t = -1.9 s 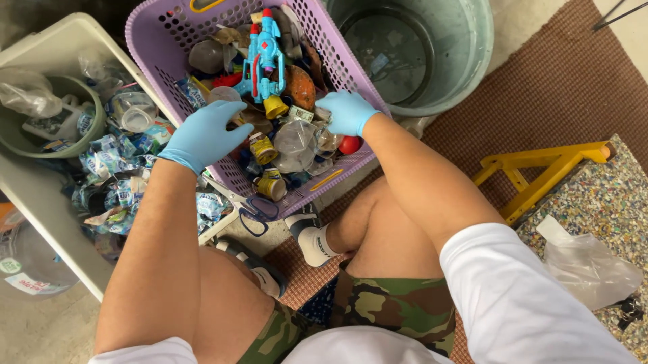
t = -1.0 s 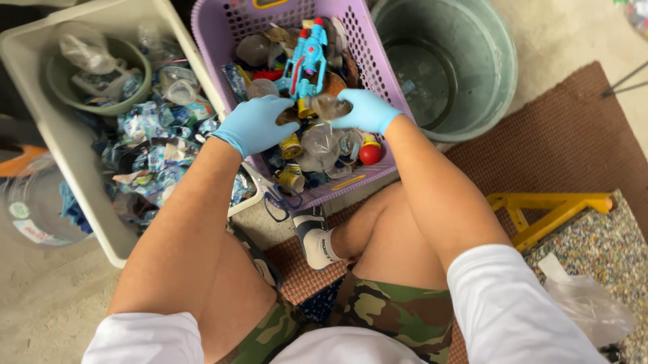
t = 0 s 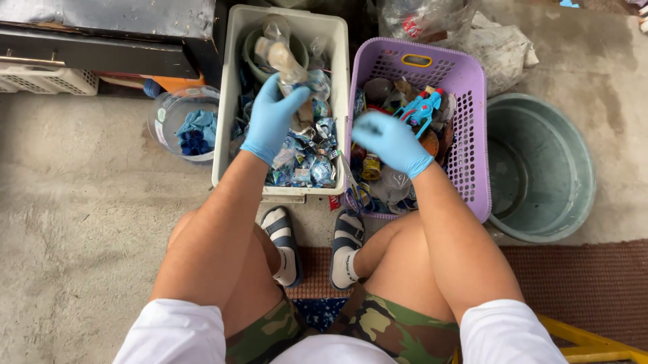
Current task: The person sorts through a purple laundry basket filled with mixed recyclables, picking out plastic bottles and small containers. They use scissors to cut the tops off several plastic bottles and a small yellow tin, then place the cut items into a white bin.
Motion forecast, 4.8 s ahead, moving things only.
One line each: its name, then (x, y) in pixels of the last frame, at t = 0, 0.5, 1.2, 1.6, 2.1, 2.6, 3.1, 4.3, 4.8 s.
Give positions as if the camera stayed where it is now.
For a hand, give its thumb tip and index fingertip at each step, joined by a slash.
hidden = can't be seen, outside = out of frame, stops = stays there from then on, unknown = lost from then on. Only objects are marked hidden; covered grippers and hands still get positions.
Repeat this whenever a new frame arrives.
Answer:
crushed dirty plastic bottle: (288, 71) (277, 52) (292, 58) (309, 64) (272, 57) (284, 58) (306, 65) (345, 84) (341, 94)
blue bottle label: (312, 85) (294, 50) (307, 58) (325, 69) (290, 52) (301, 57) (324, 72) hidden hidden
blue-handled scissors: (352, 189) (348, 182) (346, 124) (359, 123) (357, 155) (346, 176) (351, 190) stops
left hand: (308, 90)/(299, 74) (289, 58)/(289, 43) (306, 62)/(304, 49) (322, 75)/(319, 60) (282, 58)/(282, 53) (296, 64)/(293, 48) (316, 78)/(316, 75) (337, 96)/(327, 95) (353, 109)/(347, 92)
right hand: (352, 134)/(353, 123) (352, 198)/(359, 194) (353, 134)/(339, 133) (358, 129)/(364, 140) (360, 169)/(363, 169) (354, 199)/(353, 197) (336, 149)/(351, 125) (350, 126)/(361, 88) (366, 125)/(352, 102)

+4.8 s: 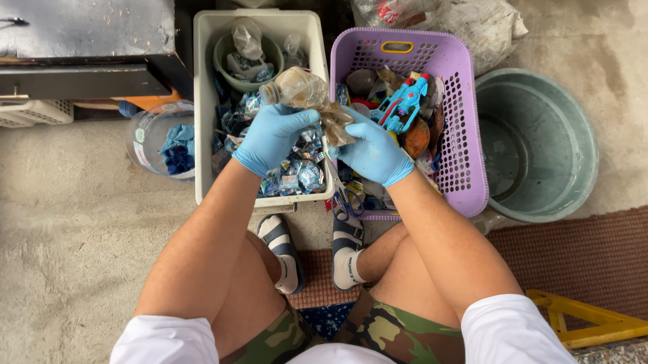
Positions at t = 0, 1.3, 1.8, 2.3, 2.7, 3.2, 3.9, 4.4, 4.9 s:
crushed dirty plastic bottle: (312, 99) (493, 88) (537, 186) (497, 190) (497, 190) (497, 190) (497, 190) hidden hidden
blue-handled scissors: (340, 194) (340, 194) (340, 194) (340, 194) (340, 194) (340, 194) (340, 194) (340, 194) (339, 178)
small yellow cup: (363, 165) (363, 165) (363, 165) (363, 165) (363, 165) (361, 164) (366, 133) (348, 126) (319, 128)
yellow foil lid: hidden hidden hidden hidden hidden hidden (370, 129) (353, 126) (324, 130)
left hand: (328, 113)/(321, 94) (315, 91)/(313, 80) (402, 128)/(401, 115) (396, 133)/(390, 119) (362, 115)/(354, 103) (355, 154)/(359, 148) (366, 160)/(374, 110) (359, 147)/(350, 118) (337, 149)/(319, 123)
right hand: (344, 128)/(327, 104) (484, 108)/(488, 104) (526, 194)/(523, 193) (520, 176)/(526, 177) (469, 142)/(465, 133) (373, 162)/(369, 153) (376, 132)/(376, 129) (361, 183)/(358, 175) (346, 193)/(345, 176)

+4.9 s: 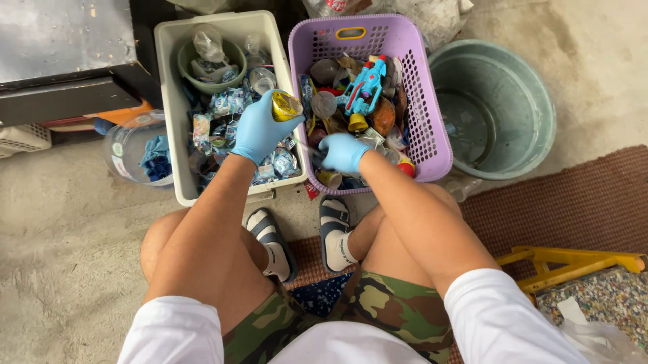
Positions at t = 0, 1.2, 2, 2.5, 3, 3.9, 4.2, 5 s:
blue-handled scissors: (313, 154) (269, 104) (272, 105) (272, 103) (276, 105) (306, 159) (307, 166) (299, 159)
small yellow cup: (285, 106) (212, 76) (209, 78) (212, 82) (212, 84) (243, 84) (245, 86) (283, 117)
yellow foil lid: (287, 103) (206, 71) (203, 73) (207, 77) (206, 77) (239, 78) (240, 79) (276, 113)
left hand: (301, 119)/(281, 98) (226, 79)/(209, 55) (225, 73)/(209, 54) (229, 77)/(212, 58) (230, 78)/(215, 63) (257, 90)/(248, 66) (258, 88)/(250, 67) (290, 113)/(283, 89)
right hand: (321, 166)/(319, 152) (278, 109)/(274, 113) (285, 109)/(280, 114) (283, 106)/(278, 113) (289, 111)/(284, 113) (316, 187)/(320, 178) (311, 176)/(315, 163) (285, 129)/(279, 89)

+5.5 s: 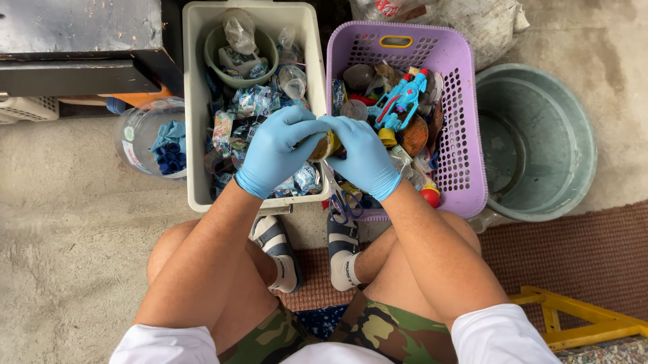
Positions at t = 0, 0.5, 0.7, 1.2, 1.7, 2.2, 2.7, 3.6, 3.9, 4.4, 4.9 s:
small yellow cup: (326, 145) (329, 137) (334, 152) (335, 149) (336, 148) (330, 154) (332, 150) (331, 151) (331, 147) (336, 162) (333, 154)
left hand: (320, 127)/(327, 124) (310, 111)/(311, 109) (336, 138)/(337, 138) (333, 130)/(333, 132) (333, 137)/(343, 127) (325, 136)/(339, 131) (326, 135)/(331, 132) (327, 136)/(333, 134) (326, 126)/(329, 125) (343, 148)/(347, 144) (335, 140)/(339, 136)
right hand: (323, 152)/(318, 117) (323, 141)/(323, 115) (317, 161)/(319, 132) (320, 148)/(321, 139) (327, 143)/(328, 127) (311, 163)/(331, 101) (318, 158)/(328, 107) (320, 156)/(322, 115) (320, 144)/(325, 115) (326, 182)/(318, 153) (319, 157)/(326, 150)

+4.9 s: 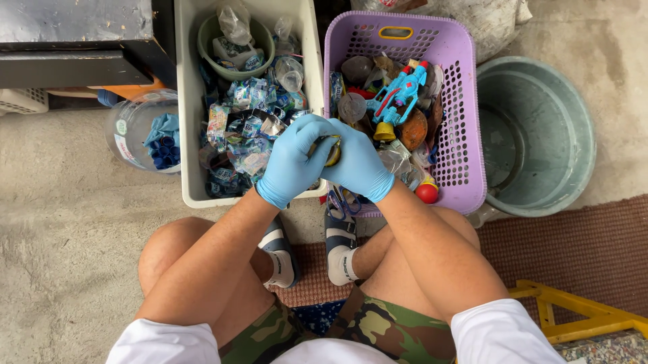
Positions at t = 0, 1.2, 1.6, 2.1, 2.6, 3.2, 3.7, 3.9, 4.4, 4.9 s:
small yellow cup: (330, 151) (330, 151) (327, 141) (332, 135) (326, 137) (333, 128) (339, 120) (341, 117) (360, 103) (505, 116)
yellow foil lid: hidden hidden hidden (318, 137) (309, 133) (276, 132) (255, 131) (247, 131) stops
left hand: (333, 136)/(337, 132) (330, 138)/(335, 132) (320, 125)/(324, 123) (333, 143)/(330, 126) (318, 120)/(315, 123) (285, 101)/(287, 104) (241, 106)/(249, 97) (242, 104)/(242, 102) (284, 79)/(282, 73) (383, 74)/(386, 72)
right hand: (316, 154)/(323, 146) (315, 171)/(318, 141) (311, 156)/(322, 125) (322, 142)/(328, 119) (313, 139)/(324, 117) (313, 132)/(331, 110) (324, 131)/(332, 98) (326, 129)/(335, 93) (346, 119)/(356, 85) (496, 117)/(500, 111)

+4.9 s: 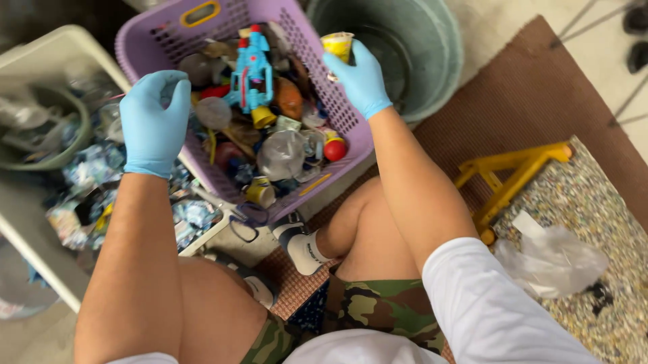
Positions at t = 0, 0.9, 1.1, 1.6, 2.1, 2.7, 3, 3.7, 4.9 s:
small yellow cup: (337, 49) (379, 108) stops
small yellow cup: (260, 192) (260, 192) (260, 192) (265, 196) (273, 158) (258, 112) (321, 68) (400, 99) (365, 87)
small white bottle with yellow and blue label: hidden hidden hidden hidden (261, 191) (261, 191) (261, 191) (269, 188) (246, 135)
left hand: (183, 83)/(187, 78) (263, 137)/(261, 133) (266, 170)/(264, 166) (260, 190)/(262, 190) (267, 167)/(280, 141) (267, 124)/(259, 88) (271, 126)/(269, 95) (269, 183)/(267, 174) (234, 134)/(233, 107)
right hand: (327, 56)/(330, 46) (395, 89)/(395, 98) (384, 70)/(390, 70) (286, 158)/(280, 142) (289, 155)/(287, 139) (257, 135)/(261, 80) (313, 83)/(325, 42) (389, 102)/(412, 92) (249, 118)/(263, 107)

